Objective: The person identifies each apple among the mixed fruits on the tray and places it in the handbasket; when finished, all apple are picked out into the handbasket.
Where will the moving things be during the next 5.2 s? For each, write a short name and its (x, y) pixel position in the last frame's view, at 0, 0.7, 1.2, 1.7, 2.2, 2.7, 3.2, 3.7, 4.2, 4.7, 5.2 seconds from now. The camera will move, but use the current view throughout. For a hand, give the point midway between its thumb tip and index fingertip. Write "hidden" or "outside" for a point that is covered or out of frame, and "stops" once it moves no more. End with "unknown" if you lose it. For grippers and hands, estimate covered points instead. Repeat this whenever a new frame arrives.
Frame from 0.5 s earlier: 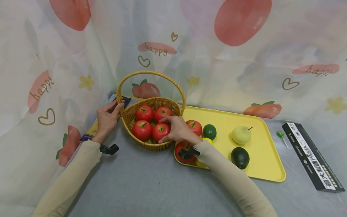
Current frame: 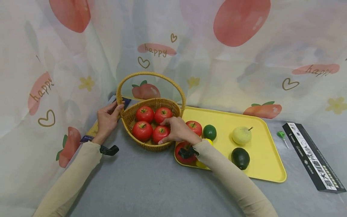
red apple: (185, 153) (185, 153) (185, 153) (186, 153) (188, 145) (178, 133) (154, 126) (143, 113) (137, 113) (132, 113) (134, 115)
right hand: (165, 134) (176, 135) (193, 148) (190, 152) (193, 145) (182, 132) (159, 125) (148, 111) (142, 110) (137, 111) (140, 113)

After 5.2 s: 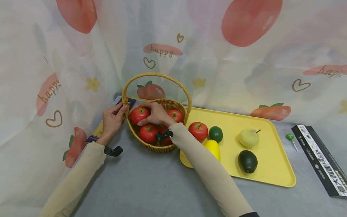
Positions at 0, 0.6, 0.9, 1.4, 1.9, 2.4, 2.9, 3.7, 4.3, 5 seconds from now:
red apple: (198, 131) (198, 131) (198, 131) (198, 131) (198, 131) (199, 133) (201, 129) (198, 128) (173, 126) (160, 118)
right hand: (145, 114) (145, 115) (149, 112) (190, 117) (206, 122) (203, 131) (206, 128) (203, 124) (178, 123) (166, 115)

